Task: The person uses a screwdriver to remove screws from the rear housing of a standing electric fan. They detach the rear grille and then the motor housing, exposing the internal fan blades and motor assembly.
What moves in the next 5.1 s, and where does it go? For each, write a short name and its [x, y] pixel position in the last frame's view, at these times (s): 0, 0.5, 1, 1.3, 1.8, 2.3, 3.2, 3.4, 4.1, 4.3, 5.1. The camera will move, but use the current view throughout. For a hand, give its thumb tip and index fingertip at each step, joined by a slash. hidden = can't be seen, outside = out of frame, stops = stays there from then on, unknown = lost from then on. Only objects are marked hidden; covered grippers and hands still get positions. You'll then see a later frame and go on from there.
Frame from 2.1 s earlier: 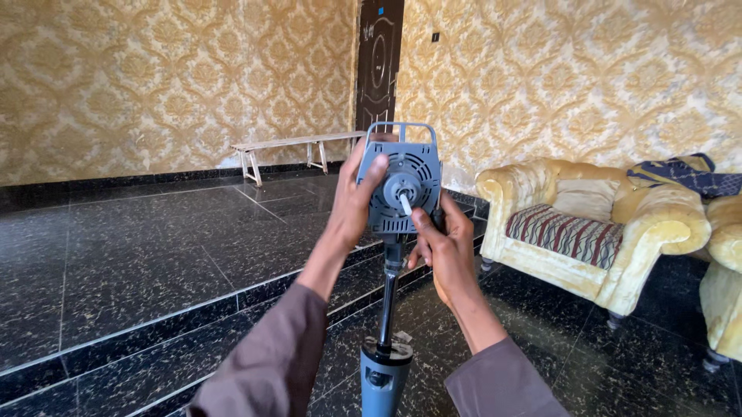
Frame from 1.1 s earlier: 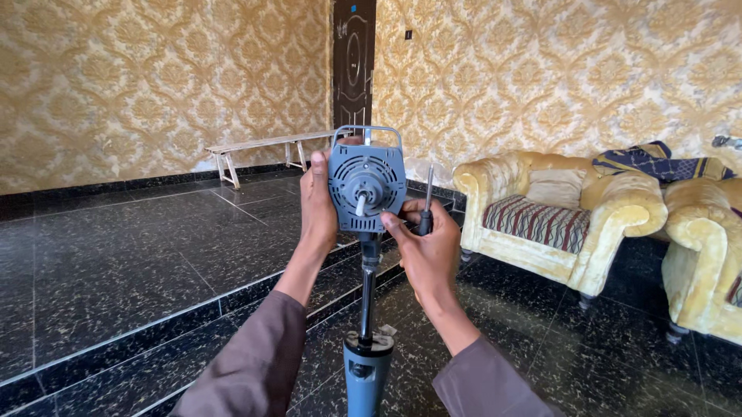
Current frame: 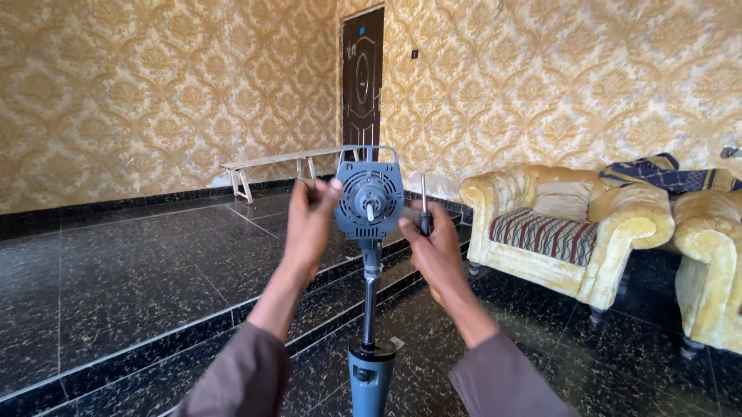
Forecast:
black-handled screwdriver: [424, 212] [397, 216] [377, 199] [380, 199] [370, 193] [366, 191] hidden hidden [381, 187] stops
blue-grey standing fan: [370, 299] [351, 306] [340, 300] [341, 298] [339, 299] [338, 298] [340, 303] [341, 302] [350, 296] [350, 298] [369, 294]
left hand: [338, 185]/[327, 194] [350, 170]/[351, 144] [341, 171]/[343, 142] [332, 179]/[342, 143] [332, 177]/[342, 141] [337, 176]/[344, 142] [339, 180]/[346, 146] [339, 180]/[346, 147] [345, 176]/[351, 144] [340, 178]/[346, 144] [365, 189]/[352, 149]
right hand: [402, 223]/[410, 210] [393, 220]/[389, 202] [376, 205]/[372, 197] [381, 203]/[377, 195] [395, 207]/[375, 184] [389, 191]/[371, 166] [367, 200]/[356, 171] [387, 202]/[384, 183] [386, 195]/[376, 161] [405, 197]/[389, 177] [403, 190]/[390, 169]

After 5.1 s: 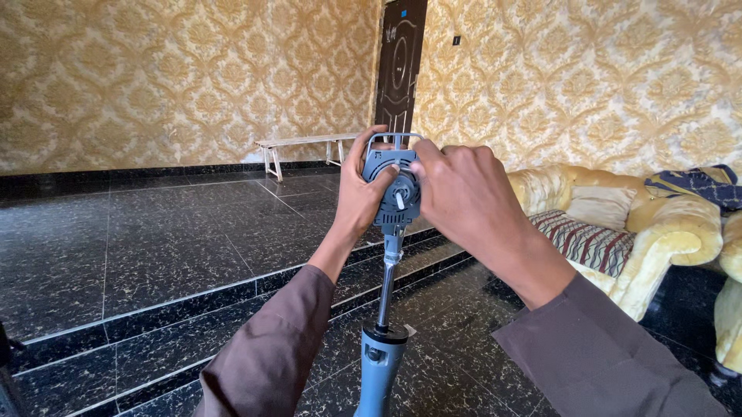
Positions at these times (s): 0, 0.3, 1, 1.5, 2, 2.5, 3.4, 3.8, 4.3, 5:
black-handled screwdriver: [410, 170] [422, 174] [422, 176] [426, 181] [431, 182] [426, 177] [431, 169] [434, 181] [430, 181] [426, 180]
right hand: [435, 177]/[424, 154] [429, 180]/[415, 151] [444, 189]/[433, 171] [442, 194]/[433, 179] [433, 193]/[440, 179] [427, 174]/[428, 153] [426, 167]/[445, 135] [439, 190]/[426, 167] [429, 192]/[424, 154] [443, 185]/[439, 162]

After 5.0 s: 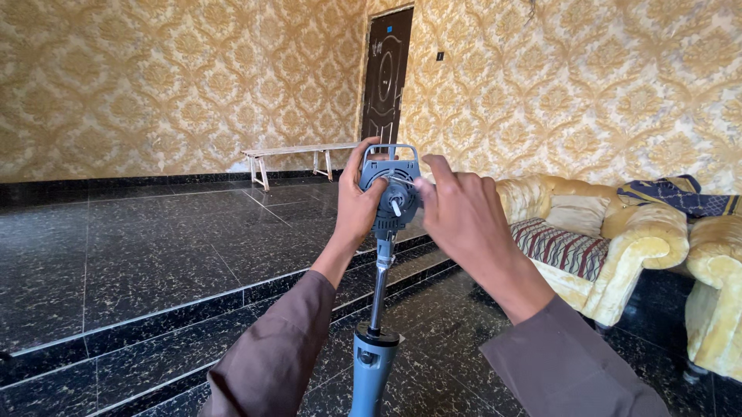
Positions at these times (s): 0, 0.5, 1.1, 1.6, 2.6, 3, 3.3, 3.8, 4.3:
grey vented motor cover with handle: [391, 190] [389, 189] [386, 190] [384, 164] [417, 154] [419, 160] [415, 169] [411, 170] [408, 152]
black-handled screwdriver: [414, 183] [414, 183] [454, 193] [437, 192] [468, 171] [462, 173] [464, 180] [461, 183] [459, 187]
blue-grey standing fan: [380, 286] [379, 285] [378, 286] [376, 259] [395, 224] [394, 227] [393, 230] [391, 229] [395, 217]
left hand: [384, 182]/[379, 139] [381, 182]/[376, 138] [379, 182]/[370, 142] [374, 157]/[363, 133] [401, 124]/[384, 145] [405, 138]/[384, 157] [396, 144]/[374, 171] [396, 133]/[373, 168] [462, 128]/[367, 102]
right hand: [430, 188]/[426, 167] [427, 188]/[422, 178] [437, 195]/[437, 202] [421, 181]/[414, 174] [454, 163]/[447, 171] [444, 165]/[446, 169] [442, 175]/[447, 177] [434, 186]/[440, 181] [435, 194]/[436, 186]

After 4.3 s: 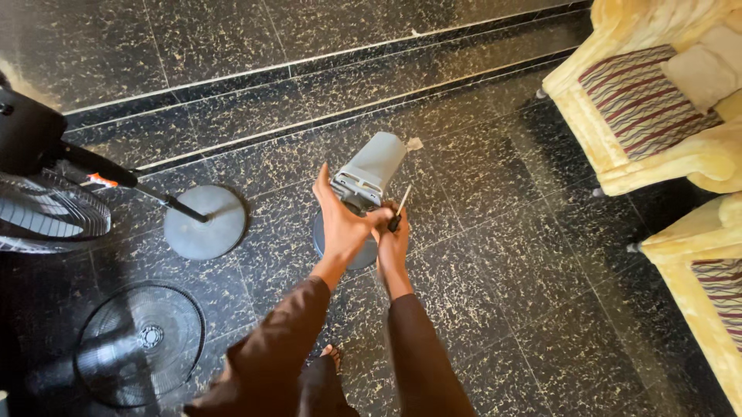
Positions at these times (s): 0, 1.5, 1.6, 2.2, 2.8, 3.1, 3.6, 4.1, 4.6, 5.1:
grey vented motor cover with handle: [356, 196] [377, 187] [376, 187] [369, 205] [345, 227] [336, 255] [333, 265] [294, 281] [270, 293] [272, 297]
black-handled screwdriver: [398, 213] [418, 162] [417, 163] [417, 155] [402, 211] [398, 229] [377, 237] [400, 223] [358, 212] [357, 212]
blue-grey standing fan: [371, 174] [384, 165] [380, 164] [377, 170] [363, 194] [363, 194] [363, 194] [363, 194] [370, 196] [382, 186]
left hand: [389, 213]/[323, 166] [403, 199]/[351, 168] [402, 198]/[348, 171] [397, 209]/[346, 188] [383, 226]/[326, 219] [373, 252]/[314, 250] [367, 275]/[311, 251] [323, 310]/[284, 260] [299, 322]/[263, 275] [301, 322]/[263, 277]
right hand: [375, 217]/[382, 206] [389, 164]/[385, 166] [389, 162]/[385, 164] [391, 150]/[386, 156] [396, 213]/[388, 228] [390, 235]/[386, 248] [367, 249]/[359, 252] [384, 217]/[372, 219] [365, 194]/[359, 188] [361, 193]/[357, 184]

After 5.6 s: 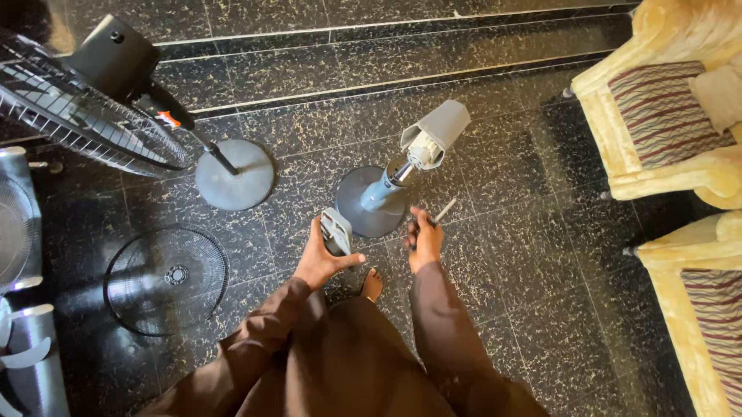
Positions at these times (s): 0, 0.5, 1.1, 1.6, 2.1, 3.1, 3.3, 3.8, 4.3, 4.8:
grey vented motor cover with handle: [336, 233] [385, 210] [385, 219] [388, 217] [385, 202] [335, 204] [336, 209] [333, 209] [334, 204] [324, 206]
black-handled screwdriver: [435, 221] [470, 203] [432, 247] [423, 244] [418, 226] [343, 230] [350, 232] [336, 236] [339, 231] [332, 231]
left hand: [363, 260]/[331, 217] [410, 241]/[374, 192] [415, 241]/[374, 202] [419, 238]/[373, 197] [382, 213]/[372, 189] [324, 193]/[335, 186] [319, 195]/[333, 186] [320, 197]/[330, 189] [324, 200]/[334, 198] [319, 199]/[335, 193]
right hand: [422, 212]/[412, 212] [461, 193]/[452, 202] [410, 251]/[419, 252] [397, 244]/[409, 235] [395, 218]/[408, 225] [348, 224]/[342, 224] [350, 221]/[349, 227] [345, 228]/[336, 223] [340, 224]/[337, 218] [334, 225]/[334, 226]

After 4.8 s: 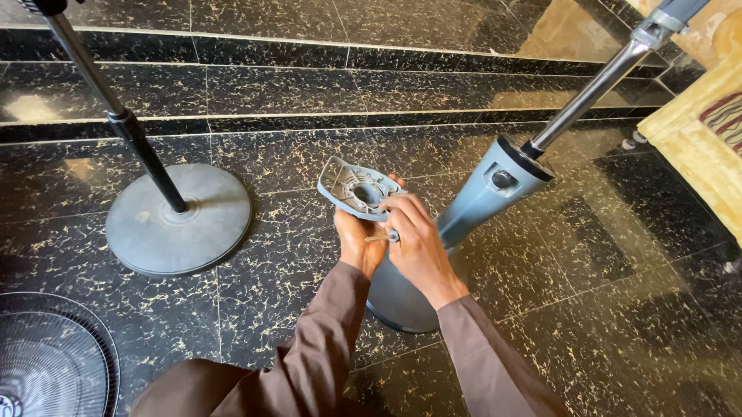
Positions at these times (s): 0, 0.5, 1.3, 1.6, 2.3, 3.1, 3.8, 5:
grey vented motor cover with handle: [363, 191] [362, 192] [378, 197] [382, 199] [381, 198] [383, 190] [379, 193] [381, 196]
black-handled screwdriver: [386, 237] [393, 246] [402, 229] [401, 233] [403, 229] [417, 223] [423, 205] [432, 209]
left hand: [348, 188]/[380, 177] [349, 184]/[381, 175] [355, 195]/[377, 185] [366, 193]/[381, 186] [364, 195]/[383, 188] [372, 204]/[375, 187] [360, 198]/[376, 190] [361, 200]/[376, 189]
right hand: [389, 225]/[392, 224] [393, 231]/[396, 232] [383, 222]/[382, 189] [383, 227]/[381, 196] [384, 224]/[387, 183] [391, 213]/[393, 176] [414, 198]/[410, 186] [417, 199]/[411, 186]

